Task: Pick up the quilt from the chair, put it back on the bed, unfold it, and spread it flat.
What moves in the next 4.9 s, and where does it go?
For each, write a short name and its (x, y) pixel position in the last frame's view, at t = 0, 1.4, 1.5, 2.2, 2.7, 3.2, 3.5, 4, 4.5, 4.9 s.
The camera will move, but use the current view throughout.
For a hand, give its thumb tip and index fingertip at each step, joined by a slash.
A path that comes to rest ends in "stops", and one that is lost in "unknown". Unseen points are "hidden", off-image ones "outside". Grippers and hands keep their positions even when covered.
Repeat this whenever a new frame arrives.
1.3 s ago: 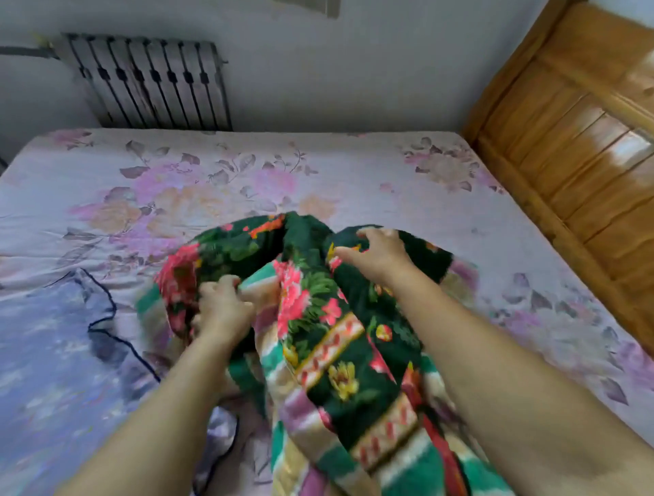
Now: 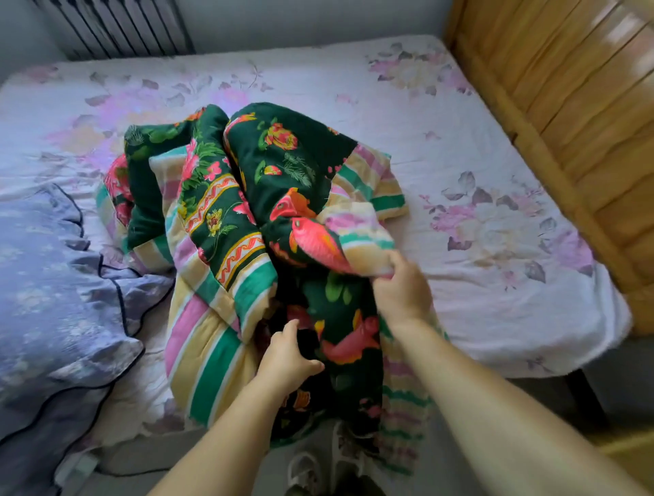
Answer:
green floral and koi quilt: (271, 261) (300, 196) (300, 195) (418, 70) (355, 241) (355, 241) (355, 241) (355, 233) (377, 163) (316, 228)
left hand: (326, 360)/(297, 314) (524, 69)/(523, 62) (533, 62)/(533, 51) outside (462, 139)/(453, 136) (409, 265)/(387, 236) (367, 272)/(369, 236) (360, 178)/(357, 170) (424, 30)/(415, 13) (385, 127)/(359, 115)
right hand: (387, 276)/(380, 256) (491, 156)/(537, 117) (509, 126)/(540, 99) outside (531, 151)/(531, 141) (465, 255)/(446, 253) (459, 264)/(434, 253) (454, 188)/(448, 187) (553, 16)/(539, 15) (495, 117)/(482, 108)

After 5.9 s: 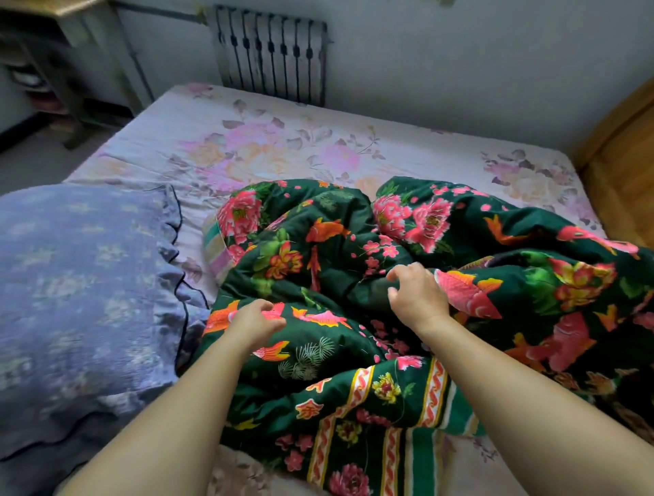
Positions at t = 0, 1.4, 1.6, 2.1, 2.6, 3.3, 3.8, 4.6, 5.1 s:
green floral and koi quilt: (373, 312) (348, 310) (352, 305) (337, 267) (325, 252) (371, 262) (406, 273) (257, 142) (321, 266)
left hand: (283, 323)/(271, 307) (227, 284)/(221, 283) (239, 278)/(219, 274) (246, 249)/(229, 242) (146, 143)/(146, 141) (278, 155)/(264, 111) (301, 262)/(298, 260) outside (95, 107)/(68, 95)
right hand: (390, 283)/(389, 272) (233, 230)/(232, 228) (243, 231)/(236, 224) (261, 111)/(250, 116) (225, 127)/(243, 108) (290, 161)/(315, 140) (371, 154)/(399, 133) outside (169, 53)/(194, 52)

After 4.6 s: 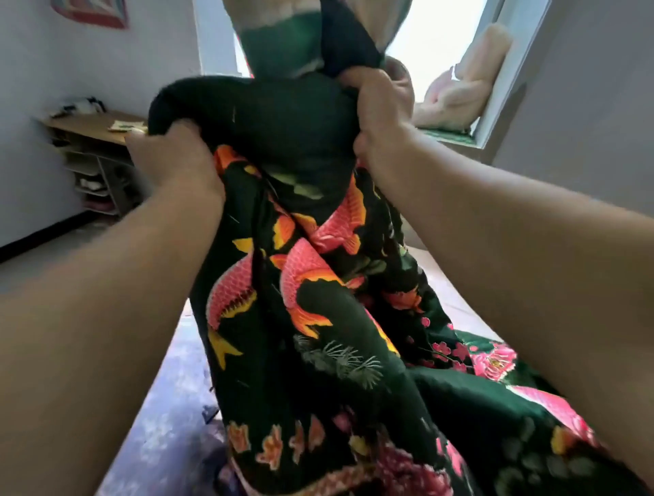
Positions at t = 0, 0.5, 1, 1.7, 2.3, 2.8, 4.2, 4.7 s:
green floral and koi quilt: (337, 297) (489, 492) stops
left hand: (186, 117)/(179, 125) (203, 279)/(176, 262) (312, 305)/(300, 276) outside outside outside (596, 400)/(577, 383) (546, 405)/(526, 354)
right hand: (336, 91)/(352, 64) (296, 236)/(311, 229) (408, 308)/(408, 295) outside outside outside outside (582, 405)/(578, 388)

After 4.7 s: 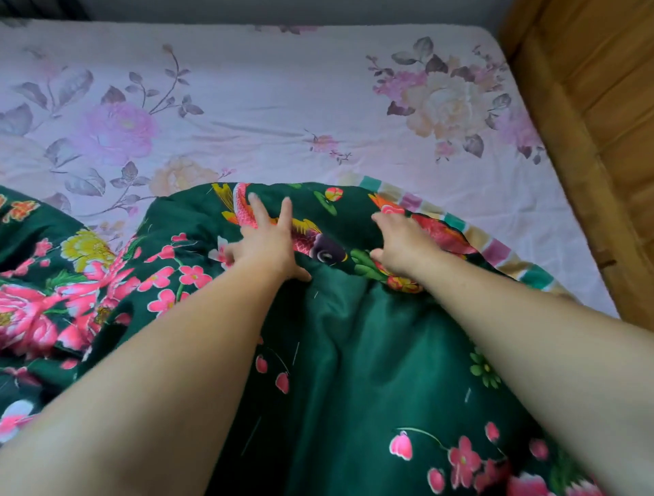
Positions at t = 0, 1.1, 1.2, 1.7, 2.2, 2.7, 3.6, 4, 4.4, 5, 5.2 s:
green floral and koi quilt: (307, 343) (307, 343) (307, 343) (307, 343) (307, 343) (307, 343) (308, 349) (310, 353) (243, 401) (302, 407) (307, 402)
left hand: (311, 277)/(287, 197) (297, 252)/(290, 195) (298, 253)/(290, 195) (291, 252)/(290, 195) (290, 255)/(288, 192) (288, 248)/(290, 196) (308, 228)/(251, 180) (371, 348)/(369, 314) outside (481, 493)/(408, 423) outside/(395, 434)
right hand: (370, 251)/(376, 221) (366, 226)/(321, 193) (368, 228)/(320, 193) (367, 218)/(317, 197) (361, 211)/(316, 197) (369, 212)/(317, 196) (421, 317)/(395, 276) (497, 292)/(540, 330) outside/(466, 371) outside (457, 399)/(464, 404)

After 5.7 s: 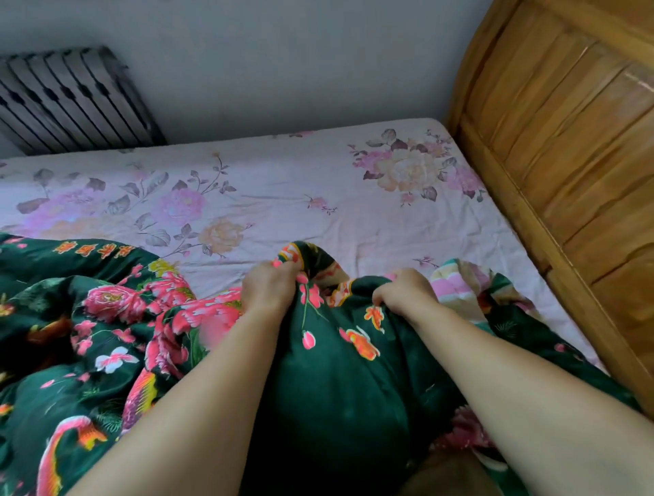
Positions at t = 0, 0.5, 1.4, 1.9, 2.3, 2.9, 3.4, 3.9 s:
green floral and koi quilt: (291, 373) (338, 287) (297, 346) (303, 325) (303, 344) (306, 348) (319, 268) (319, 150)
left hand: (291, 264)/(288, 277) (295, 70)/(277, 67) (386, 321)/(377, 321) (295, 293)/(282, 270) (309, 341)/(298, 301) (291, 307)/(286, 302) (224, 109)/(215, 117) outside
right hand: (375, 300)/(382, 292) (577, 43)/outside (365, 279)/(380, 293) (419, 209)/(403, 178) (426, 269)/(448, 243) (429, 316)/(445, 278) (444, 106)/(467, 56) outside

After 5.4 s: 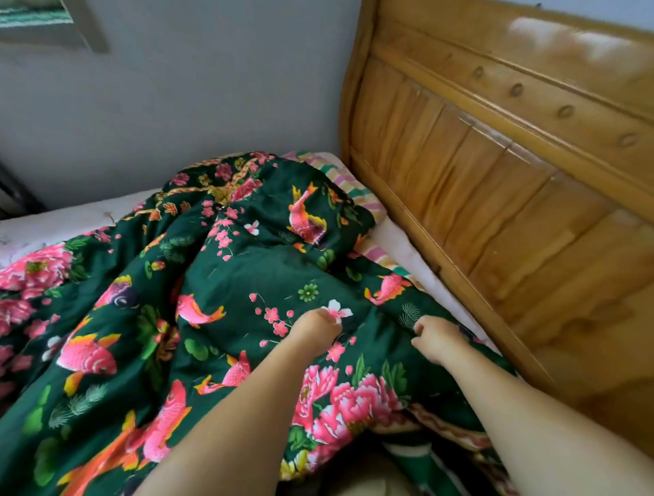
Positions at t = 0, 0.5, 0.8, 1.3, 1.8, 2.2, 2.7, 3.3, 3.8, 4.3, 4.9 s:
green floral and koi quilt: (235, 317) (235, 317) (253, 316) (264, 307) (287, 316) (308, 313) (321, 320) stops
left hand: (336, 323)/(335, 325) (372, 299)/(368, 296) (377, 297)/(382, 292) (401, 264)/(371, 274) (427, 284)/(426, 276) (468, 293)/(476, 291) (360, 326)/(353, 308) (343, 344)/(334, 315) (342, 330)/(335, 320) (343, 328)/(331, 323) (342, 330)/(336, 312)
right hand: (415, 335)/(415, 326) (416, 302)/(425, 288) (414, 321)/(437, 291) (399, 304)/(391, 290) (424, 260)/(431, 276) (523, 258)/(530, 247) (416, 331)/(410, 313) (392, 342)/(374, 312) (400, 331)/(376, 313) (402, 331)/(375, 310) (396, 321)/(377, 309)

